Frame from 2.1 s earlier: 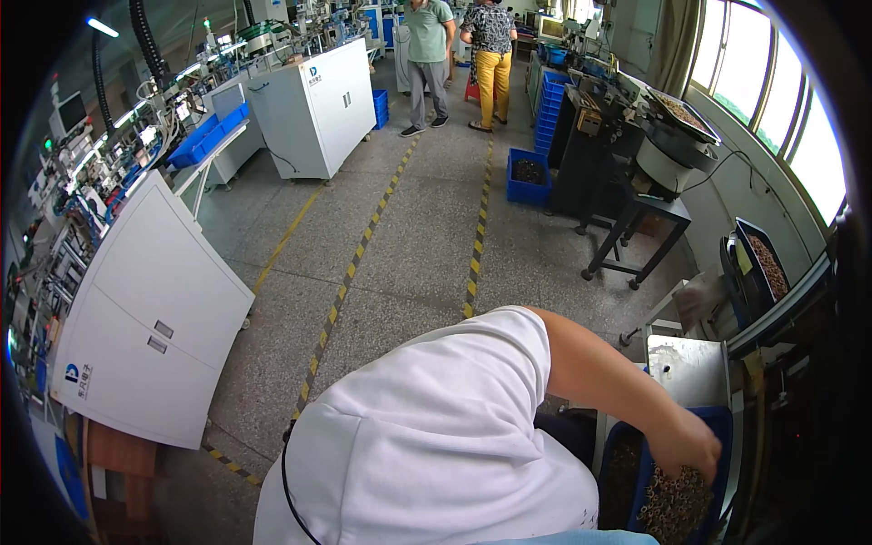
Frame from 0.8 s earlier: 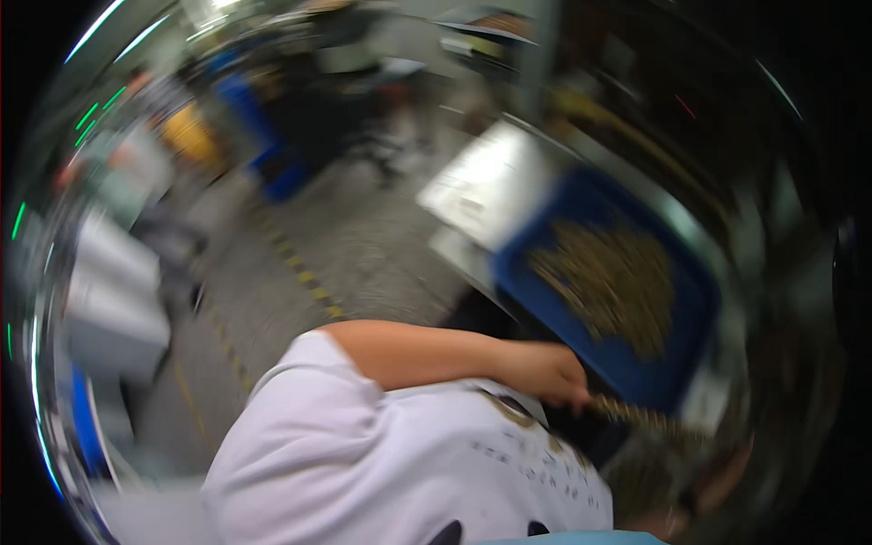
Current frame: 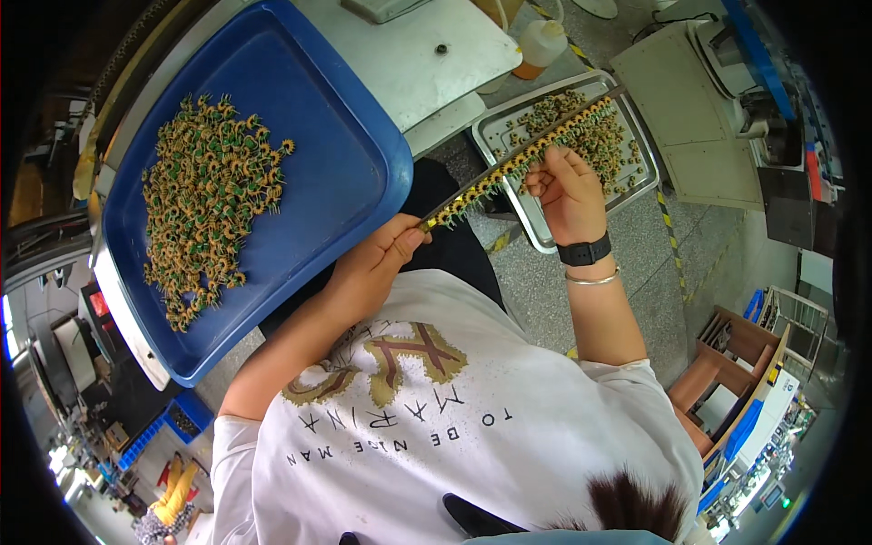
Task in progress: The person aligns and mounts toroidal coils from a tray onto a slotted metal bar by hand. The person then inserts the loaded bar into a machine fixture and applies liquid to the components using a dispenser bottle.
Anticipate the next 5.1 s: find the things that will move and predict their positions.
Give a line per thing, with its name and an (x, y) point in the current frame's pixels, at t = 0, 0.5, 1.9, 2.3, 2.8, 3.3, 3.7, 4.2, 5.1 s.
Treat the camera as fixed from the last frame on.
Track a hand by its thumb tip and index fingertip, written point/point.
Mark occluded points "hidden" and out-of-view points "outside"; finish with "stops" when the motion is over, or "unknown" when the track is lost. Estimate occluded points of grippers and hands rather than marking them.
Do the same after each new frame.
long yellow slotted metal bar: (520, 157) (524, 156) (492, 149) (495, 148) (502, 146) (493, 147) (488, 135) (491, 140) (531, 160)
left hand: (417, 231)/(425, 238) (423, 229)/(428, 230) (403, 223)/(419, 231) (403, 225)/(417, 230) (404, 227)/(418, 227) (401, 225)/(418, 231) (397, 222)/(410, 228) (403, 223)/(412, 225) (472, 203)/(466, 212)
right hand: (555, 152)/(547, 155) (568, 156)/(551, 156) (550, 160)/(527, 155) (497, 183)/(480, 183) (490, 182)/(484, 194) (489, 184)/(482, 195) (482, 184)/(469, 163) (541, 145)/(529, 154) (539, 158)/(535, 167)

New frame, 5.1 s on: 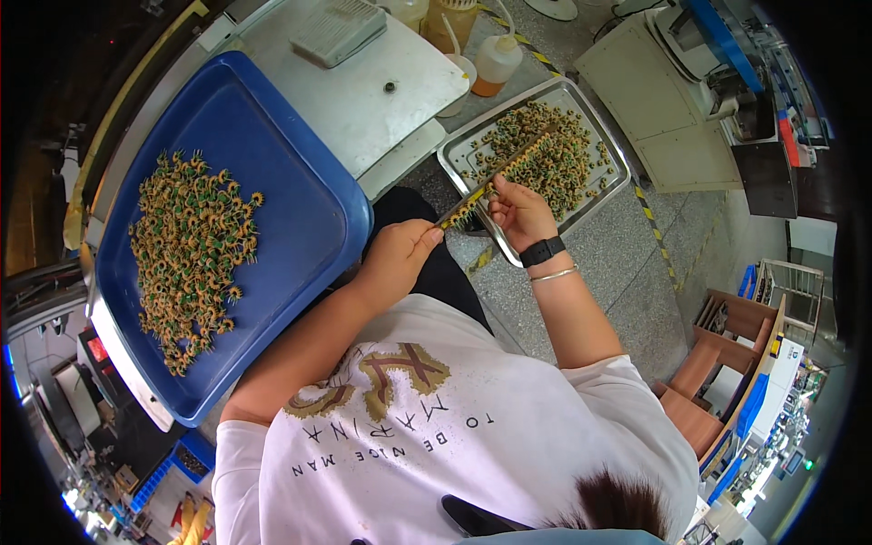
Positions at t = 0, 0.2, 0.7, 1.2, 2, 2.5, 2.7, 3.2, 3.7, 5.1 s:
long yellow slotted metal bar: (493, 181) (494, 183) (476, 208) (503, 155) (472, 244) (190, 269) (217, 242) (207, 212) (199, 232) (199, 232)
translucent white dispenser bottle: (461, 76) (461, 76) (461, 76) (461, 76) (461, 76) (461, 76) (473, 63) (508, 30) (542, 1) hidden
left hand: (439, 231)/(435, 240) (435, 235)/(434, 242) (382, 272)/(388, 276) (439, 213)/(440, 220) (359, 324)/(366, 313) (293, 366)/(300, 349) (301, 347)/(308, 344) (271, 356)/(277, 350) (145, 336)/(144, 322) (154, 245)/(147, 221)
right hand: (503, 177)/(500, 186) (518, 165)/(513, 173) (570, 160)/(566, 160) (480, 207)/(469, 209) (589, 163)/(591, 152) (506, 76)/(531, 59) (466, 75)/(470, 62) (422, 29)/(426, 17) (615, 15)/(612, 1) (211, 17)/outside

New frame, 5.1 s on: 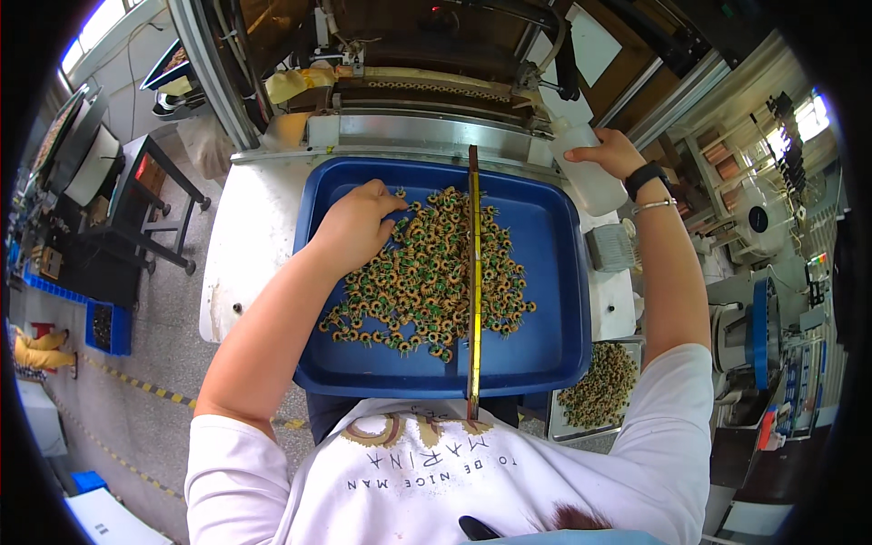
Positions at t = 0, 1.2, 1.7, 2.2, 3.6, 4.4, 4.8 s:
translucent white dispenser bottle: (590, 170) (574, 146) (575, 151) (585, 176) (693, 364) hidden hidden
left hand: (388, 223)/(403, 203) (387, 220)/(392, 204) (385, 220)/(389, 205) (401, 204)/(408, 192) (365, 185)/(368, 176) (378, 197)/(383, 189) (385, 194)/(390, 187)
right hand: (570, 156)/(579, 151) (556, 144)/(580, 132) (557, 146)/(580, 132) (585, 147)/(592, 134) (684, 355)/(697, 346) (601, 285)/(606, 276) (619, 265)/(629, 260)

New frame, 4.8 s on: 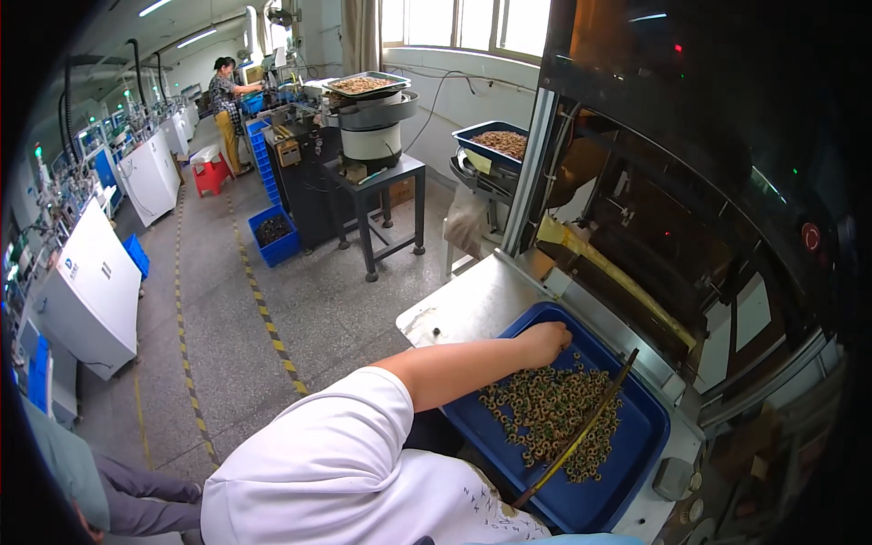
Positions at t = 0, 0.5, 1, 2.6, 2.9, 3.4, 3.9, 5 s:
left hand: (557, 350)/(562, 347) (556, 352)/(564, 350) (556, 366)/(563, 367) (559, 361)/(568, 354) (595, 341)/(602, 337) (602, 353)/(609, 349) (614, 355)/(618, 351) (608, 350)/(614, 344)
right hand: (663, 512)/(673, 512) (709, 514)/(723, 510) (651, 432)/(660, 407) (640, 431)/(642, 433) (653, 379)/(654, 377) (630, 368)/(628, 362) (622, 370)/(625, 364) (621, 365)/(627, 354)

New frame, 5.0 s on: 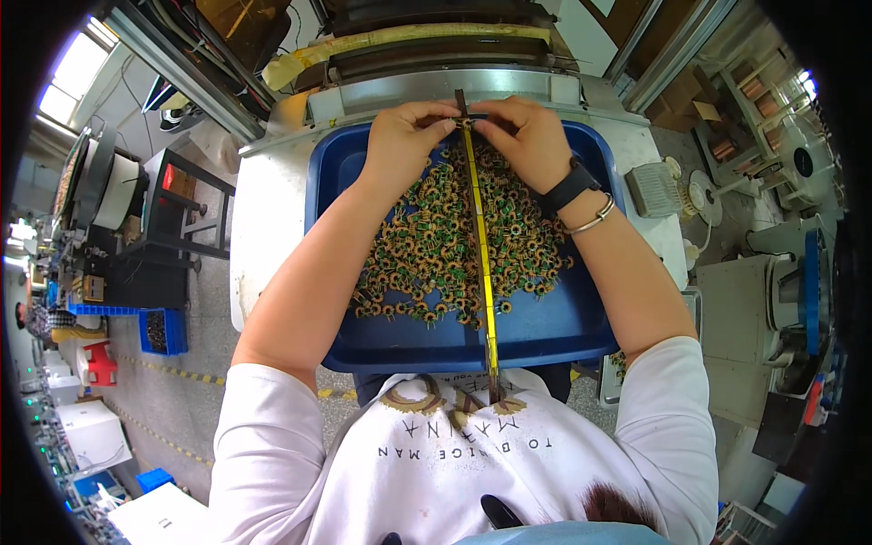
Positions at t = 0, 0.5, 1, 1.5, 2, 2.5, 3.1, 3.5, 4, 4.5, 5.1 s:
long yellow slotted metal bar: (482, 243) (483, 240) (485, 244) (490, 247) (490, 247) (483, 242) (483, 240) (480, 245) (479, 235) (506, 234) (512, 223)
left hand: (452, 122)/(452, 108) (453, 135)/(467, 114) (454, 136)/(462, 116) (429, 168)/(430, 155) (427, 148)/(435, 139) (440, 163)/(453, 156) (444, 167)/(453, 158) (452, 153)/(450, 139) (448, 156)/(469, 124) (473, 155)/(484, 127) (449, 172)/(449, 159)
right hand: (484, 124)/(480, 106) (486, 144)/(485, 131) (499, 129)/(500, 115) (532, 147)/(527, 140) (537, 134)/(535, 127) (488, 156)/(484, 150) (485, 163)/(483, 153) (479, 163)/(481, 138) (487, 169)/(488, 157) (509, 147)/(506, 139) (522, 153)/(517, 148)

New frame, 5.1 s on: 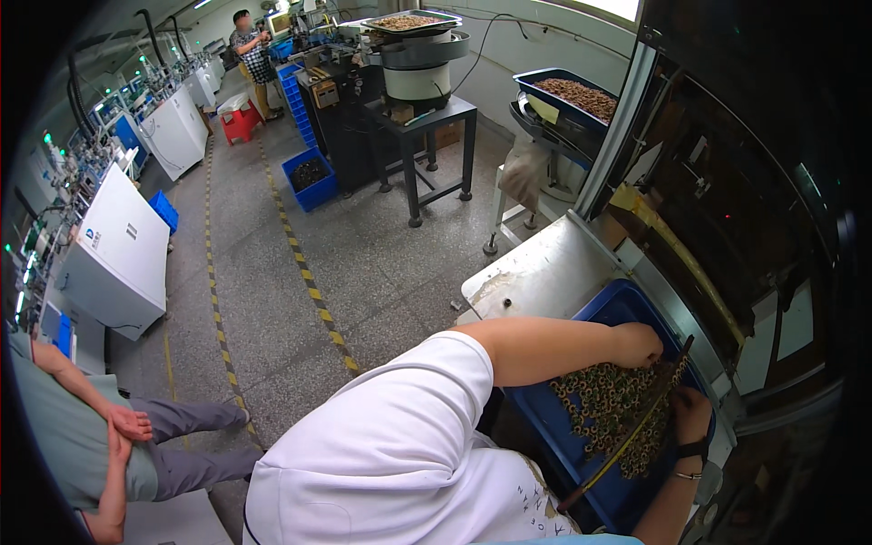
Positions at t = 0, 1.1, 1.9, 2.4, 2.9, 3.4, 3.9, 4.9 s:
left hand: (642, 367)/(647, 360) (648, 355)/(654, 349) (650, 351)/(656, 347) (648, 349)/(652, 346) (647, 348)/(652, 346) (646, 351)/(651, 348) (647, 341)/(654, 337) (650, 332)/(657, 331)
right hand: (677, 398)/(677, 392) (681, 396)/(679, 393) (694, 391)/(693, 389) (691, 394)/(691, 392) (690, 394)/(691, 391) (689, 395)/(690, 392) (710, 391)/(712, 387) (698, 400)/(700, 396)

